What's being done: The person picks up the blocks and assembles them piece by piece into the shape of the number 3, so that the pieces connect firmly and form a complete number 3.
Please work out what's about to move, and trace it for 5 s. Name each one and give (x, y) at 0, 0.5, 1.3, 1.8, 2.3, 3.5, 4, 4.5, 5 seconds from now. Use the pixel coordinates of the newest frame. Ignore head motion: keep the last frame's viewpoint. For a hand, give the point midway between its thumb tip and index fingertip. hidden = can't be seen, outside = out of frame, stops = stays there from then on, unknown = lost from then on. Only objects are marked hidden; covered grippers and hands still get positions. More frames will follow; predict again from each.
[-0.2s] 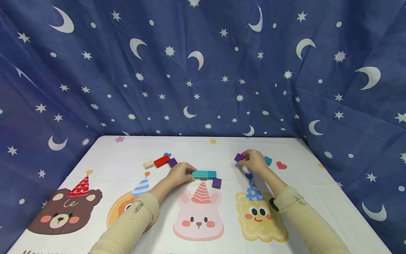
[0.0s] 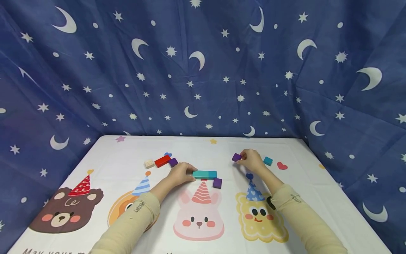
purple cube block: (237, 157) (231, 160) (224, 162) (220, 165) (219, 167) stops
right hand: (239, 159) (233, 160) (225, 164) (221, 166) (220, 168) stops

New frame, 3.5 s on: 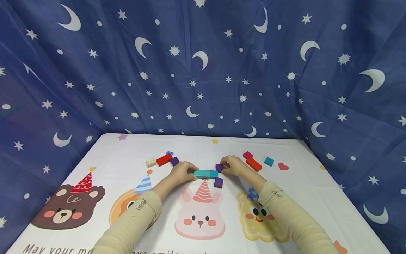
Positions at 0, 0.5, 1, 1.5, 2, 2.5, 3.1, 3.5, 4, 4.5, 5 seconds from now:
right hand: (221, 169) (221, 168) (222, 169) (223, 169) (226, 169) (227, 170) (237, 168) (246, 168) (258, 166) (263, 166) (269, 163)

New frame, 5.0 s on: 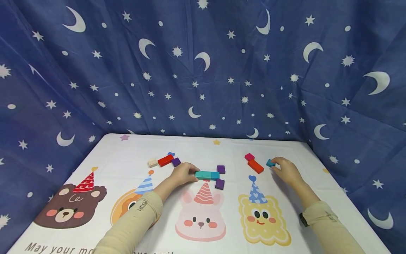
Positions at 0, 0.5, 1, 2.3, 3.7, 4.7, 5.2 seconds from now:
teal cube block: (270, 163) (271, 164) (271, 163) hidden (266, 162) (243, 169) (233, 178)

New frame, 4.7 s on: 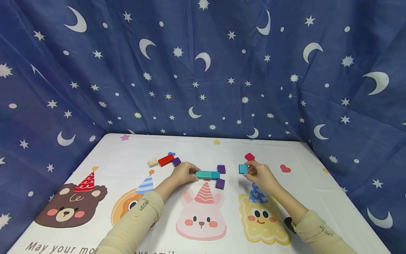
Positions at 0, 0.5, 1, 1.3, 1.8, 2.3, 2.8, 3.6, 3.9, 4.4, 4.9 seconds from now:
teal cube block: (244, 169) (233, 177) (226, 183) (222, 187) (219, 191) stops
right hand: (244, 171) (233, 181) (225, 186) (222, 191) (219, 193) stops

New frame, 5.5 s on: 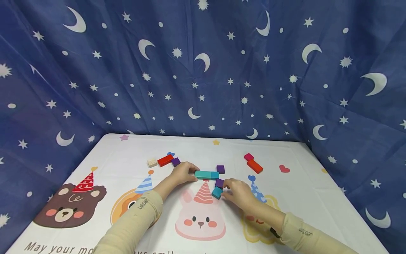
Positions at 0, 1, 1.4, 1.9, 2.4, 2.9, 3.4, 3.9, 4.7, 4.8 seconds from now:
left hand: (198, 175) (200, 174) (203, 169) (212, 164) (224, 155) (242, 152) (248, 154) (247, 159) (243, 163) (243, 162)
right hand: (221, 192) (240, 183) (247, 180) (257, 174) (261, 170) (256, 168) stops

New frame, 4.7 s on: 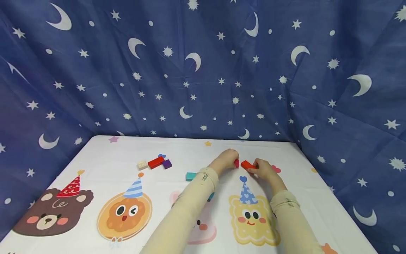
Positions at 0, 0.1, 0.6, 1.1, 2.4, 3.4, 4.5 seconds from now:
orange-red rectangular block: (248, 167) (248, 166) (246, 166) (247, 166) (229, 166) (203, 182) (191, 195)
pink cube block: (237, 163) (236, 163) (229, 163) (220, 165) (191, 169) (176, 189) (169, 199)
left hand: (235, 164) (235, 164) (228, 164) (218, 166) (192, 171) (177, 191) (170, 201)
right hand: (250, 169) (250, 169) (249, 168) (249, 168) (232, 169) (205, 183) (194, 194)

